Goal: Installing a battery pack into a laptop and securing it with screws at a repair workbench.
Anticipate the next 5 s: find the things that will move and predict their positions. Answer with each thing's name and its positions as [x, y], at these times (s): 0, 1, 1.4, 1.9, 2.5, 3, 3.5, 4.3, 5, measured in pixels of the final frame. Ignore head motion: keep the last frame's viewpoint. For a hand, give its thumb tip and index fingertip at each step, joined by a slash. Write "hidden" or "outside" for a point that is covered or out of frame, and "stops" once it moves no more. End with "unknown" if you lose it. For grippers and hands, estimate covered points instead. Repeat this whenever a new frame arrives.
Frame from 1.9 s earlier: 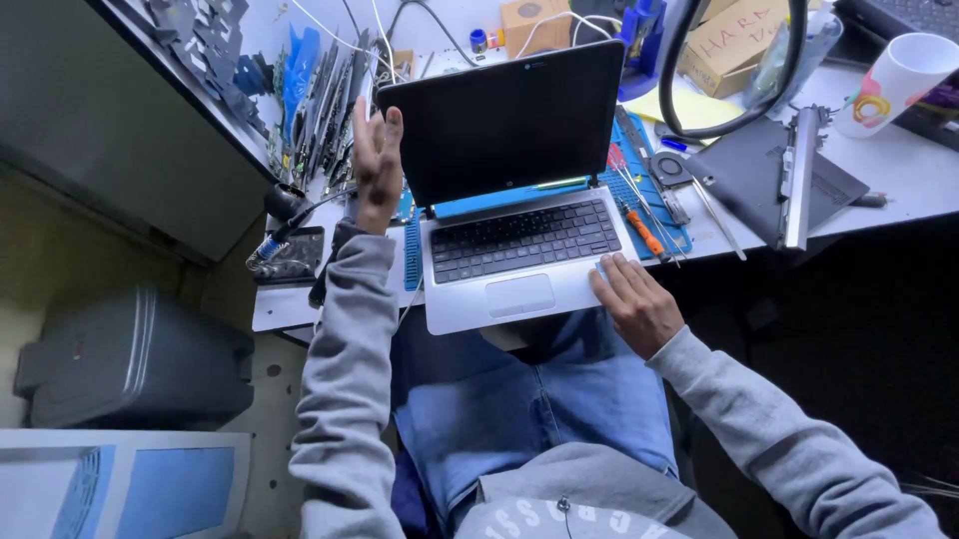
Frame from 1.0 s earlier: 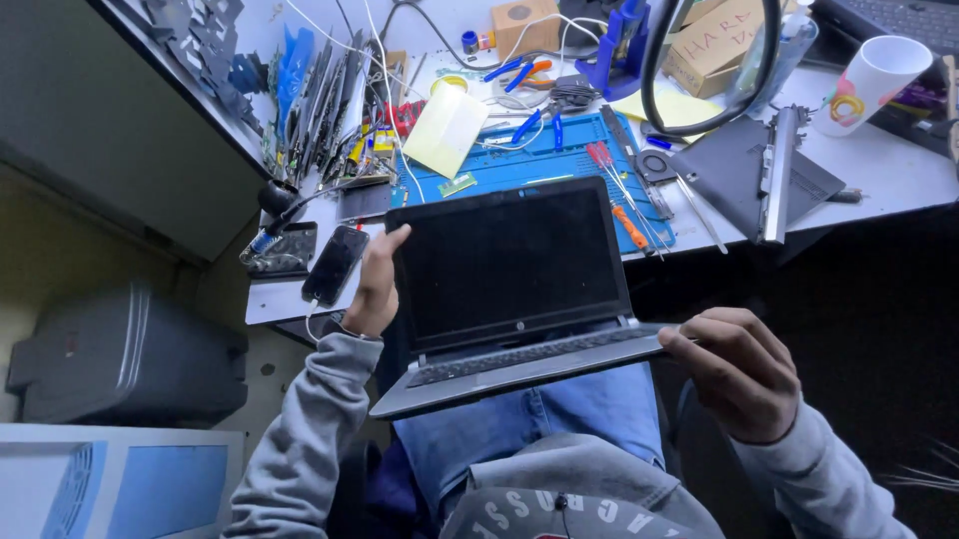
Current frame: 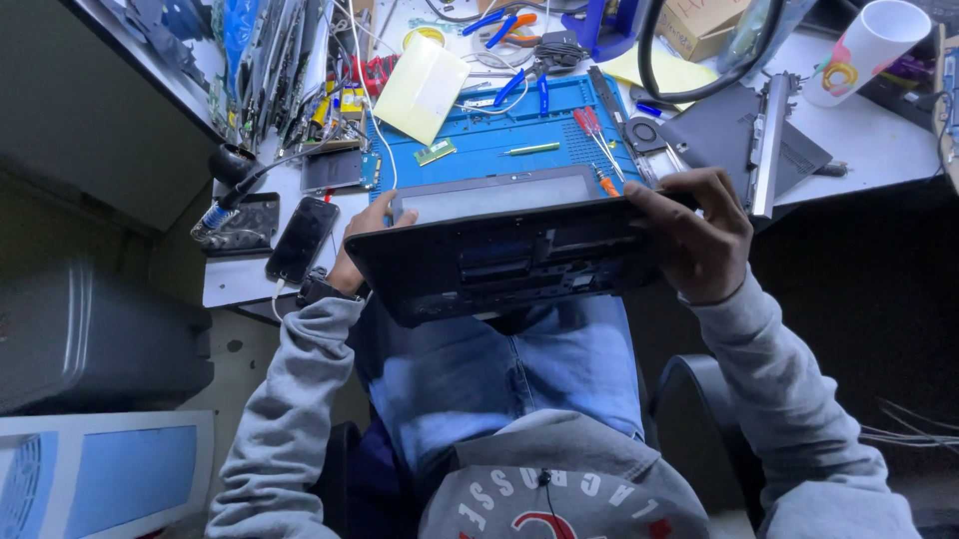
black and silver laptop: [506, 258] [497, 210] [490, 221] [494, 221] [481, 225] [474, 226] [495, 214] stops
long black battery pack: [769, 145] [769, 145] [769, 145] [769, 145] [769, 145] [775, 139] [860, 168] [510, 148] [530, 327]
left hand: [416, 209]/[394, 193] [401, 255]/[395, 276] [400, 245]/[391, 265] [401, 260]/[389, 287] [424, 256]/[394, 285] [453, 264]/[413, 287] [450, 234]/[420, 256] [298, 153]/[242, 114] [479, 325]/[492, 322]
right hand: [650, 220]/[628, 187] [585, 173]/[609, 126] [560, 260]/[563, 219] [562, 250]/[568, 220] [684, 163]/[690, 156] [765, 181]/[788, 155] [893, 209]/[884, 165] unknown

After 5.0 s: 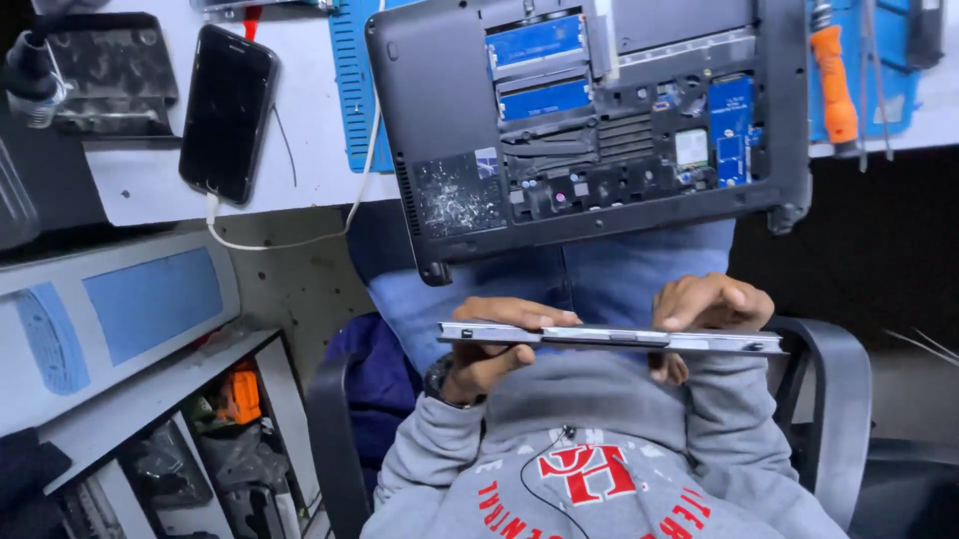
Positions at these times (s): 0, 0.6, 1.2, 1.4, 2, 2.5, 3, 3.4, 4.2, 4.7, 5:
black and silver laptop: [587, 120] [587, 120] [587, 120] [587, 120] [587, 120] [587, 120] [587, 120] [587, 120] [548, 121] [542, 128] [574, 128]
long black battery pack: [611, 338] [633, 281] [634, 271] [634, 266] [622, 259] [593, 269] [580, 274] [581, 253] [583, 250] [582, 250] [597, 250]
left hand: [535, 354]/[552, 327] [552, 317]/[553, 279] [546, 303]/[551, 265] [549, 300]/[555, 264] [552, 295]/[557, 251] [545, 304]/[536, 268] [514, 317]/[491, 295] [470, 283]/[410, 253] [480, 283]/[392, 222] [476, 272]/[396, 225] [488, 272]/[407, 227]
right hand: [734, 299]/[657, 328] [664, 286]/[626, 259] [665, 271]/[629, 249] [667, 268]/[629, 257] [652, 258]/[639, 253] [635, 264]/[632, 247] [659, 289]/[663, 249] [723, 269]/[859, 211] [710, 251]/[840, 185] [713, 240]/[839, 183] [718, 238]/[839, 186]

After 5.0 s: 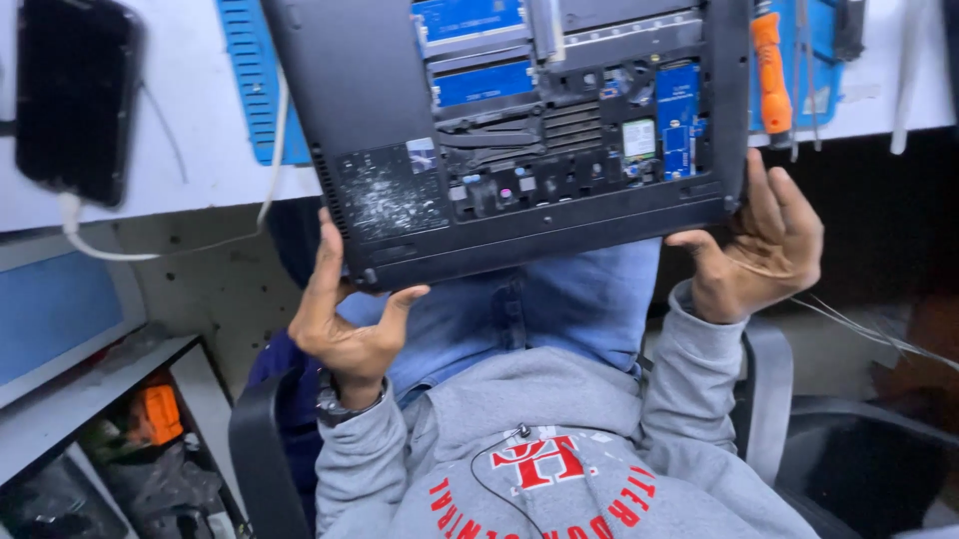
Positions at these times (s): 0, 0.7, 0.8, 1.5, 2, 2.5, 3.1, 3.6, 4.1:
black and silver laptop: [517, 112] [536, 91] [517, 97] [463, 111] stops
long black battery pack: [547, 246] [555, 237] [540, 245] [507, 246] stops
orange screwdriver: [770, 75] [770, 75] [770, 75] [752, 66] outside hidden [855, 231] [834, 216] [826, 238]
left hand: [429, 276]/[329, 230] [423, 277]/[328, 224] [390, 288]/[324, 231] [452, 315]/[435, 295] [612, 235]/[635, 226] [612, 246]/[640, 237] [623, 228]/[640, 214] [626, 224]/[644, 211] [654, 223]/[667, 208]
right hand: [668, 229]/[785, 176] [673, 226]/[774, 173] [689, 231]/[770, 175] [736, 83]/[765, 31] outside unknown

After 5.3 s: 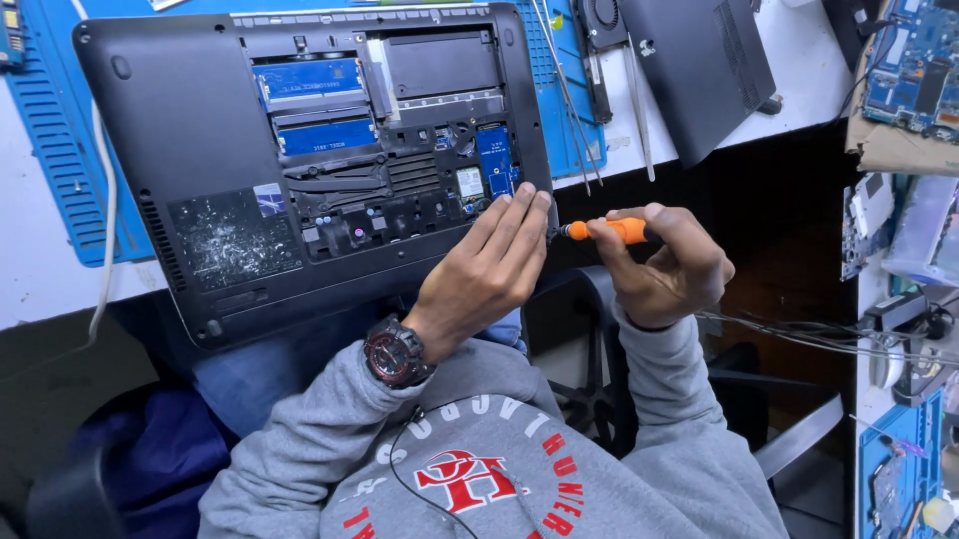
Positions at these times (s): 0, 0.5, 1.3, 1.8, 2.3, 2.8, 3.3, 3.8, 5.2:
orange screwdriver: [607, 231] [615, 235] [610, 237] [615, 228] [615, 229] [610, 230] [626, 240] [629, 245] [622, 256]
left hand: [537, 236]/[545, 217] [541, 232]/[551, 213] [538, 228]/[553, 211] [536, 228]/[552, 213] [538, 227]/[554, 212] [544, 229]/[552, 212] [545, 228]/[552, 213] [556, 228]/[558, 213] [554, 218]/[552, 211]
right hand: [593, 231]/[652, 210] [600, 241]/[666, 226] [604, 253]/[654, 223] [614, 236]/[672, 220] [615, 253]/[670, 227] [607, 244]/[669, 235] [614, 236]/[672, 235] [609, 257]/[642, 207] [593, 237]/[647, 231]

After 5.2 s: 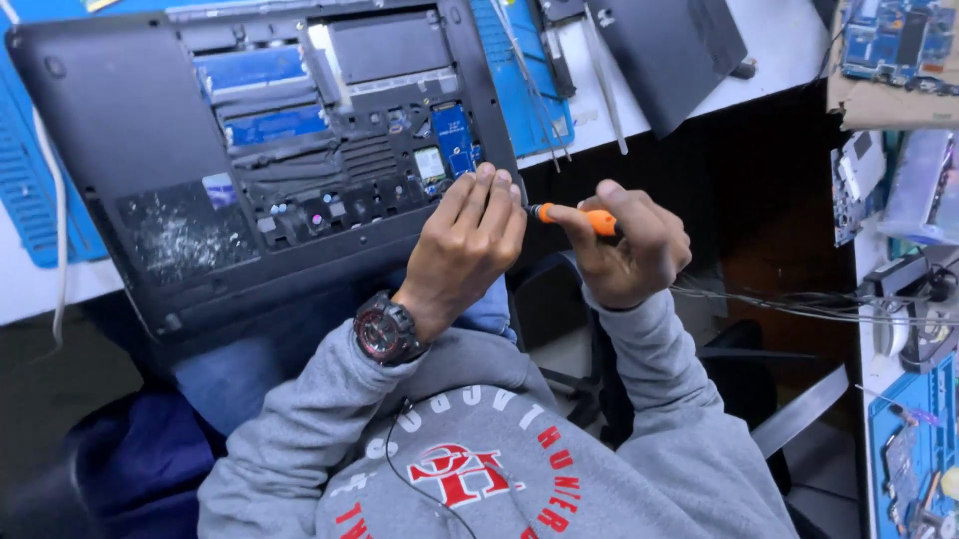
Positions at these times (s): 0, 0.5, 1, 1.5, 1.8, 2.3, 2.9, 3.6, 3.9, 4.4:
orange screwdriver: [577, 219] [576, 203] [578, 198] [573, 201] [577, 205] [585, 191] [571, 203] [607, 195] [596, 198] [655, 188]
left hand: [515, 188]/[513, 182] [516, 196]/[516, 185] [517, 192]/[519, 184] [516, 193]/[516, 185] [517, 193]/[516, 186] [516, 195]/[519, 186] [518, 195]/[519, 185] [418, 271]/[368, 221] [343, 309]/[240, 243] [199, 289]/[238, 218]
right hand: [547, 202]/[600, 190] [545, 212]/[594, 154] [572, 208]/[600, 161] [567, 210]/[612, 179] [576, 208]/[620, 182] [588, 192]/[632, 175] [563, 216]/[608, 187] [596, 172]/[652, 182] [615, 192]/[674, 189] [665, 179]/[707, 173]

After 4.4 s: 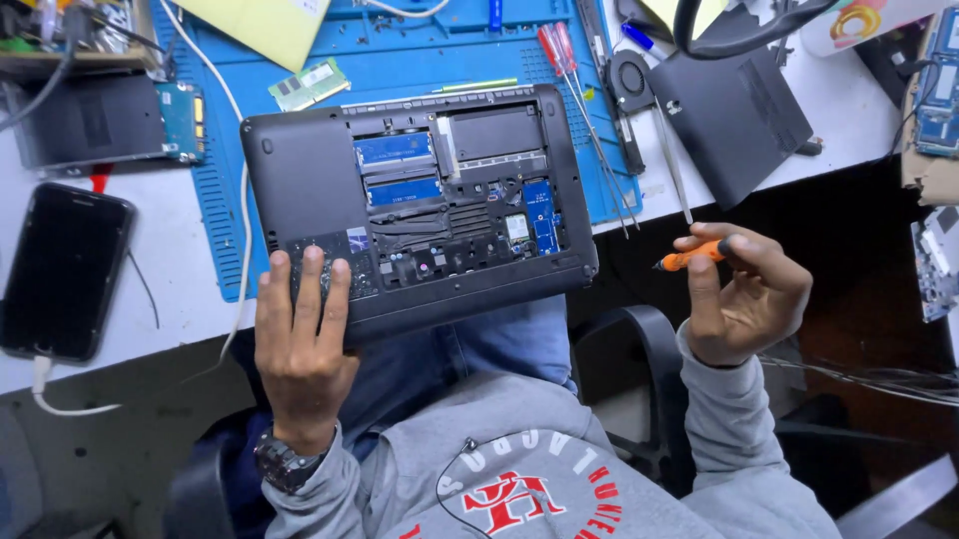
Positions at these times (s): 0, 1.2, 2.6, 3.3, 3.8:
orange screwdriver: [695, 256] hidden hidden hidden [618, 301]
clear plastic box of screws: hidden outside outside [492, 190] [496, 192]
left hand: [303, 318]/[341, 263] [390, 316]/[358, 274] [371, 335]/[354, 302] [393, 371]/[356, 332] [479, 236]/[496, 227]
right hand: [705, 249]/[743, 246] outside outside [585, 243]/[578, 244] [560, 375]/[536, 356]

